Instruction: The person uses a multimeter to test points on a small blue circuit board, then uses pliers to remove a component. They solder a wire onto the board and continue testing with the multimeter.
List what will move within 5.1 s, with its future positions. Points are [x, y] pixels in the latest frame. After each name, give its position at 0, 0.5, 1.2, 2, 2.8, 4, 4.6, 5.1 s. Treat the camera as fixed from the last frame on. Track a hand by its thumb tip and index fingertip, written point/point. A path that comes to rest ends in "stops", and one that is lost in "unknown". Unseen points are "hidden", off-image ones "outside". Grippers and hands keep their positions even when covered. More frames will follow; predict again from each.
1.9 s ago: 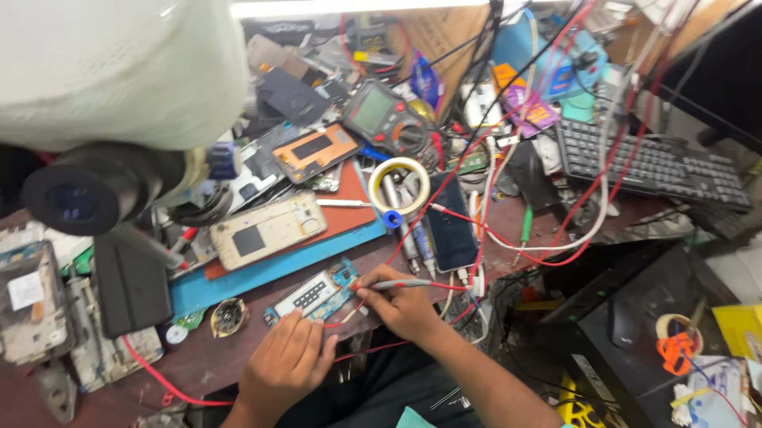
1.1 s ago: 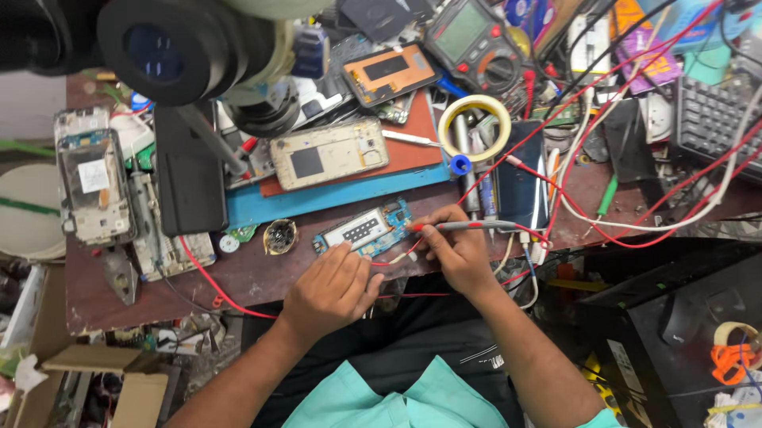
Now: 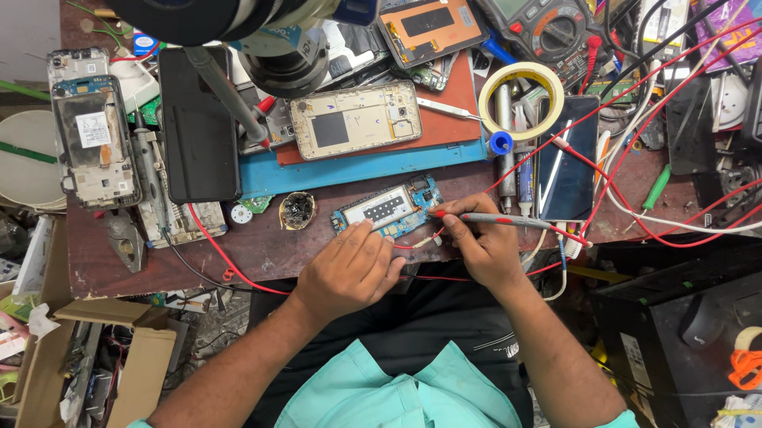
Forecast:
red wire with taped joint: [425, 241] [428, 235] [417, 242] [429, 239] hidden [440, 230] [443, 224] [443, 224]
right hand: [447, 217]/[451, 214] [446, 216]/[453, 212] [437, 219]/[442, 216] [448, 218]/[454, 214] [455, 213]/[461, 208] [457, 210]/[464, 207] stops

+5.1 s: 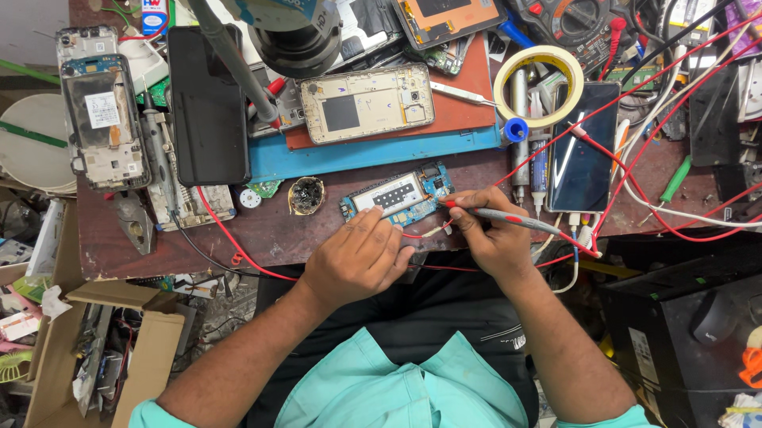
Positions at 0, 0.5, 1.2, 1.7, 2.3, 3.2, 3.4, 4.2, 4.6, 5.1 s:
grey and red multimeter probe: [494, 214] [495, 210] [491, 206] [490, 205] [496, 206] [478, 255] [472, 254] [469, 251] [471, 245] [457, 265]
right hand: [453, 209]/[461, 207] [453, 204]/[463, 203] [448, 200]/[455, 197] [447, 201]/[453, 198] [453, 201]/[462, 197] [449, 221]/[455, 207] [446, 214]/[449, 205] [444, 213]/[448, 201] [450, 207]/[451, 197] [429, 241]/[432, 224]

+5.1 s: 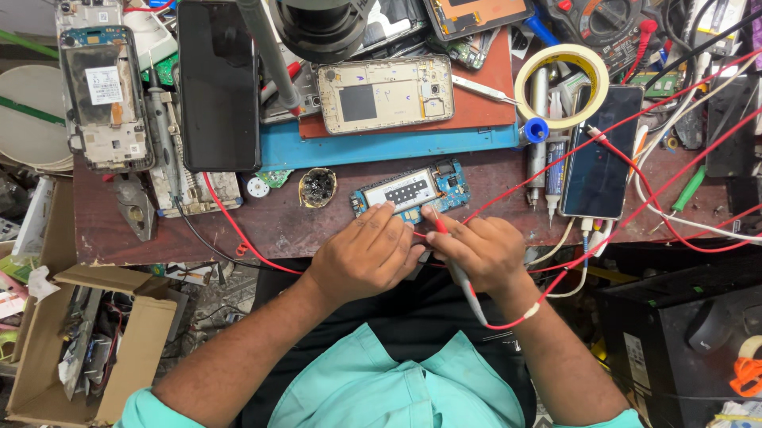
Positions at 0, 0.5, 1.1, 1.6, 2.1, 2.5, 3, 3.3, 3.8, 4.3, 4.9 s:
blue circuit board: [424, 207] [424, 207] [424, 207] [424, 207] [424, 207] [424, 207] [424, 207] [429, 209] [441, 200] [410, 180] [398, 192]
grey and red multimeter probe: [460, 271] [460, 267] [467, 265] [470, 265] [467, 257] [467, 259] [465, 259] [465, 257] [530, 241] [528, 240] [493, 272]
red wire with taped joint: [429, 237] [427, 237] [438, 237] [444, 235] [441, 235] [441, 236] [442, 238] [472, 251] stops
left hand: [418, 246]/[404, 226] [419, 246]/[405, 226] [420, 246]/[406, 226] [420, 246]/[406, 226] [421, 246]/[407, 226] [421, 246]/[407, 226] [420, 246]/[407, 228] [431, 232]/[411, 232] [431, 234]/[428, 235] [410, 180]/[403, 180] [390, 181]/[392, 181]
right hand: [433, 246]/[437, 230] [431, 244]/[432, 226] [439, 231]/[441, 222] [447, 228]/[448, 218] [450, 219]/[450, 209] [450, 221]/[451, 211] [450, 222]/[448, 212] [454, 222]/[452, 210] [515, 209]/[515, 192] [500, 208]/[522, 203] [459, 235]/[480, 246]

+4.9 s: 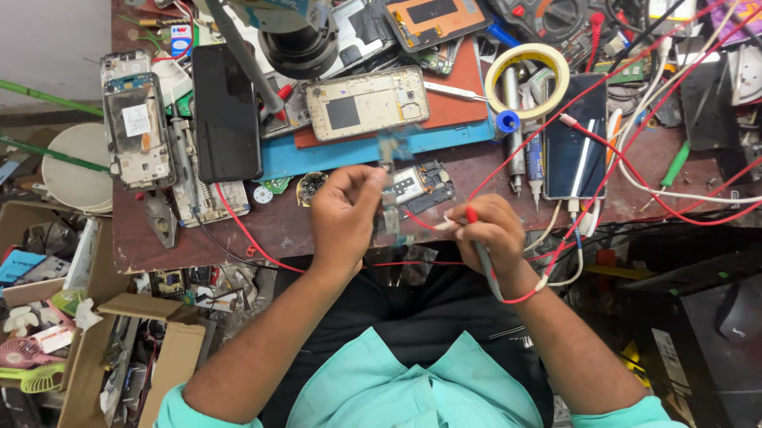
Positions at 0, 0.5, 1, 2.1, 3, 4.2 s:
blue circuit board: [391, 188] [428, 221] [451, 234] [451, 242] [464, 291] [468, 304]
grey and red multimeter probe: [483, 252] [531, 218] [532, 234] [540, 233] [576, 258] [591, 269]
left hand: [380, 176]/[383, 177] [424, 218]/[426, 219] [441, 243]/[438, 237] [440, 245]/[439, 244] [453, 308]/[454, 291] [459, 312]/[444, 305]
right hand: [449, 221]/[468, 227] [473, 218]/[515, 182] [462, 233]/[511, 194] [475, 236]/[512, 195] [519, 279]/[573, 244] [528, 290]/[594, 260]

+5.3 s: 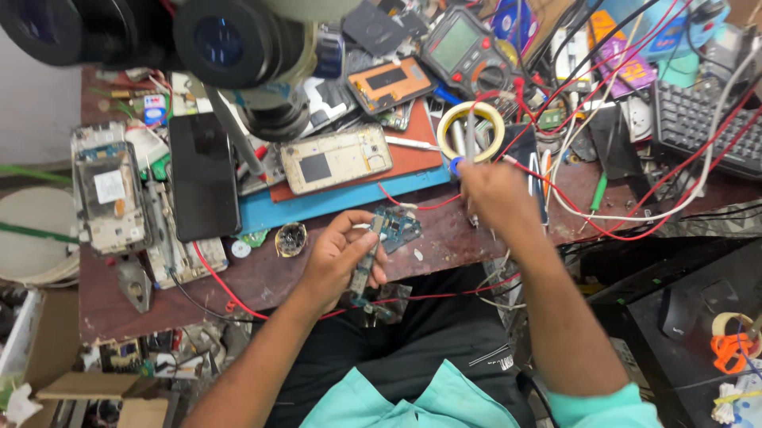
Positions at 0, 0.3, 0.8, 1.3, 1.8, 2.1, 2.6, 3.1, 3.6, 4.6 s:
blue circuit board: [374, 247] [371, 250] [382, 245] [386, 247] [385, 245] [381, 238] [377, 231] [370, 239] [372, 283] [381, 270]
blue-handled cutting pliers: [446, 95] [446, 95] hidden hidden hidden hidden [431, 70] [491, 142] [464, 275] [439, 302]
orange-backed phone screen: [389, 84] [389, 84] [389, 84] [351, 82] [331, 107] stops
left hand: [370, 236]/[377, 224] [370, 237]/[376, 225] [381, 242]/[387, 229] [385, 244]/[392, 232] [383, 244]/[391, 230] [381, 235]/[386, 209] [379, 230]/[383, 202] [360, 220]/[380, 197] [344, 296]/[379, 252] [361, 314]/[374, 267]
right hand: [465, 168]/[468, 201] [443, 92]/[458, 84] [428, 75]/[428, 76] [372, 84]/[363, 65] [432, 97]/[428, 88] [432, 75]/[430, 80] [425, 65]/[435, 45] [517, 128]/[496, 109] [457, 288]/[472, 239] [426, 310]/[428, 256]

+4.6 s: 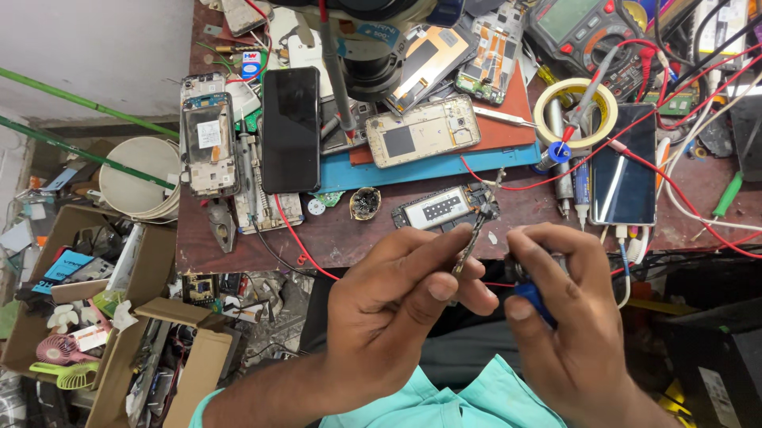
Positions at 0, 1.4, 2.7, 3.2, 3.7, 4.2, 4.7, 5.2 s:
blue circuit board: [470, 244] [479, 237] [451, 234] [431, 243] [421, 238] [424, 232] [435, 238] [443, 243]
blue-handled cutting pliers: [527, 289] [508, 285] [485, 287] [466, 293] [466, 283] [474, 270] [480, 266] [478, 277]
left hand: [443, 286]/[463, 240] [455, 280]/[458, 246] [442, 268]/[453, 247] [424, 275]/[437, 256] [419, 274]/[424, 242] [420, 281]/[418, 245] [431, 285]/[436, 253] [439, 287]/[444, 260]
right hand: [509, 295]/[519, 238] [487, 310]/[495, 253] [464, 304]/[465, 252] [447, 308]/[452, 252] [446, 302]/[459, 245] [449, 295]/[453, 247] [453, 288]/[451, 251] [454, 291]/[456, 258]

